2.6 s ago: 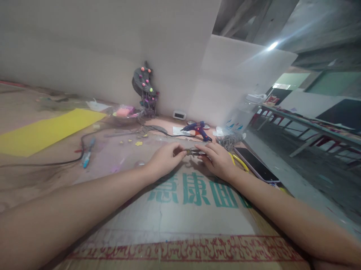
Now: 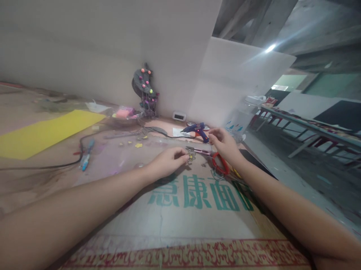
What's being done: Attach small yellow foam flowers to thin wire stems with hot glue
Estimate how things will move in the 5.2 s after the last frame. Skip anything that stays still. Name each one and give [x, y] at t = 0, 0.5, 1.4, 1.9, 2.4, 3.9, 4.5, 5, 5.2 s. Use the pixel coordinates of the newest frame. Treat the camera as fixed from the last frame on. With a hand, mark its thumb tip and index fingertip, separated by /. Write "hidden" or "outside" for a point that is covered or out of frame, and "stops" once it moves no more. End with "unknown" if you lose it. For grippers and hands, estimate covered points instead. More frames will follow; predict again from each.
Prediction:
blue hot glue gun: [197, 130] [197, 128] [223, 145] [213, 158] [211, 159] [210, 158] [210, 159] [209, 127] [199, 122]
yellow foam flower with thin stem: [191, 157] [190, 156] [186, 151] [185, 150] [185, 152] [185, 151] [183, 148] [185, 151] [186, 151]
left hand: [189, 157]/[188, 163] [189, 156]/[187, 162] [182, 152]/[182, 156] [180, 151]/[180, 154] [180, 151]/[179, 155] [181, 152]/[180, 155] [179, 149]/[178, 151] [181, 152]/[181, 155] [181, 152]/[181, 156]
right hand: [209, 134]/[208, 133] [201, 136]/[201, 130] [211, 150]/[209, 150] [204, 162]/[205, 163] [203, 163]/[206, 163] [203, 162]/[204, 160] [203, 163]/[206, 163] [203, 133]/[204, 132] [196, 127]/[198, 126]

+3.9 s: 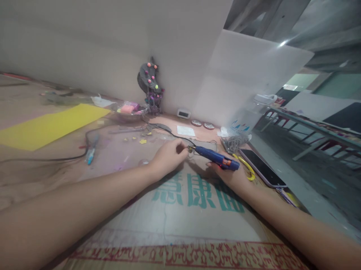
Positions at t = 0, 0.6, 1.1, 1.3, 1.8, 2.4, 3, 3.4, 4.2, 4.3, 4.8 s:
blue hot glue gun: [216, 158] [215, 159] [216, 126] [205, 121] [198, 127] stops
yellow foam flower with thin stem: [190, 149] [188, 146] [190, 149] [191, 150] [191, 151] [195, 155] stops
left hand: [186, 150]/[184, 153] [183, 147]/[183, 150] [185, 150]/[186, 153] [186, 151]/[185, 154] [187, 151]/[186, 154] [190, 155]/[189, 159] [188, 154]/[187, 157] [187, 154]/[186, 157] [190, 154]/[190, 157] [191, 154]/[190, 157] [191, 153]/[192, 155]
right hand: [208, 162]/[209, 160] [208, 163]/[211, 162] [210, 131]/[210, 130] [201, 125]/[204, 125] [205, 135]/[208, 129] [199, 151]/[192, 149] [195, 156]/[193, 145] [201, 155]/[196, 152] [197, 154]/[196, 155] [198, 152]/[198, 153] [197, 156]/[196, 156]

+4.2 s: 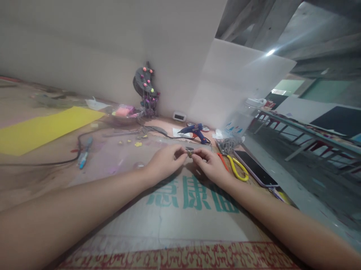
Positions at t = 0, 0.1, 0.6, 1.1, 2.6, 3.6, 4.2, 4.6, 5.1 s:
small pink thread snips: [191, 149] hidden hidden hidden [197, 152] [196, 148] stops
yellow foam flower with thin stem: [190, 154] [190, 152] [190, 155] [189, 156] [188, 151] [185, 147] [186, 149] [187, 152] [187, 152]
left hand: [185, 156]/[185, 159] [186, 156]/[185, 159] [186, 155]/[187, 157] [186, 155]/[186, 158] [186, 151]/[183, 156] [182, 149]/[181, 153] [183, 150]/[182, 154] [184, 154]/[182, 158] [184, 154]/[182, 158]
right hand: [192, 155]/[192, 157] [194, 154]/[194, 155] [192, 157]/[191, 158] [191, 158]/[190, 158] [199, 154]/[197, 149] [201, 151]/[196, 145] [198, 154]/[195, 148] stops

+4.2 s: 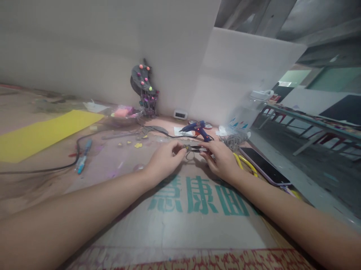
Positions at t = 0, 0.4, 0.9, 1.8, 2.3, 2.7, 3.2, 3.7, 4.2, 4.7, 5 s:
yellow foam flower with thin stem: [188, 149] [190, 152] [190, 152] [190, 153] [188, 147] [188, 143] [194, 151] [193, 153] [192, 153] [192, 151] [194, 154]
left hand: [185, 150]/[184, 154] [186, 154]/[185, 158] [186, 154]/[185, 158] [187, 155]/[186, 159] [183, 148]/[183, 152] [185, 146]/[185, 148] [192, 153]/[190, 156] [190, 151]/[191, 153] [190, 151]/[190, 157] [186, 143]/[190, 147] [192, 154]/[190, 156]
right hand: [202, 153]/[198, 146] [201, 153]/[196, 147] [202, 153]/[198, 148] [201, 153]/[196, 149] [202, 152]/[198, 144] [200, 152]/[195, 144] [196, 155]/[195, 155] stops

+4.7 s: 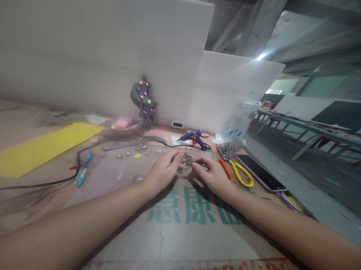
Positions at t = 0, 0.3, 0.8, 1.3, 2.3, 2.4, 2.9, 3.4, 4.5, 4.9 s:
yellow foam flower with thin stem: [188, 160] [191, 163] [190, 163] [189, 163] [189, 163] [189, 163] [189, 162] [192, 160] [177, 148] [189, 169]
left hand: [183, 153]/[187, 156] [189, 163]/[187, 166] [188, 165]/[187, 166] [187, 165]/[186, 166] [185, 164]/[186, 164] [186, 164]/[187, 164] [183, 164]/[187, 164] [181, 165]/[187, 161] [176, 150]/[175, 153] [186, 169]/[184, 172]
right hand: [193, 164]/[191, 165] [193, 163]/[192, 164] [192, 164]/[190, 164] [193, 163]/[189, 164] [193, 164]/[192, 164] [193, 163]/[192, 164] [192, 161]/[189, 171] [193, 158]/[193, 166] [201, 161]/[197, 155] [203, 159]/[198, 160]

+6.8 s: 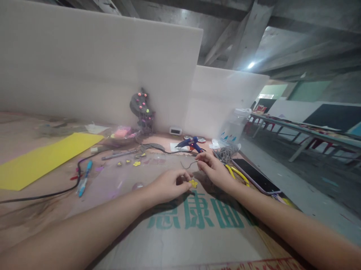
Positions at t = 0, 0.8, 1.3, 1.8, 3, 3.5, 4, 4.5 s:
yellow foam flower with thin stem: [193, 183] [196, 184] [195, 182] [197, 184] [194, 178] [194, 178] [184, 166] [183, 164]
left hand: [192, 183]/[191, 186] [194, 185]/[192, 187] [193, 183]/[191, 184] [193, 185]/[193, 186] [190, 180]/[192, 179] [190, 180]/[190, 182] [182, 165]/[181, 170] [182, 164]/[181, 170]
right hand: [199, 162]/[196, 160] [198, 163]/[193, 161] [210, 154]/[206, 151] [188, 179]/[186, 181] [193, 171]/[190, 173] [193, 174]/[187, 171] [204, 164]/[200, 156] [209, 168]/[204, 164]

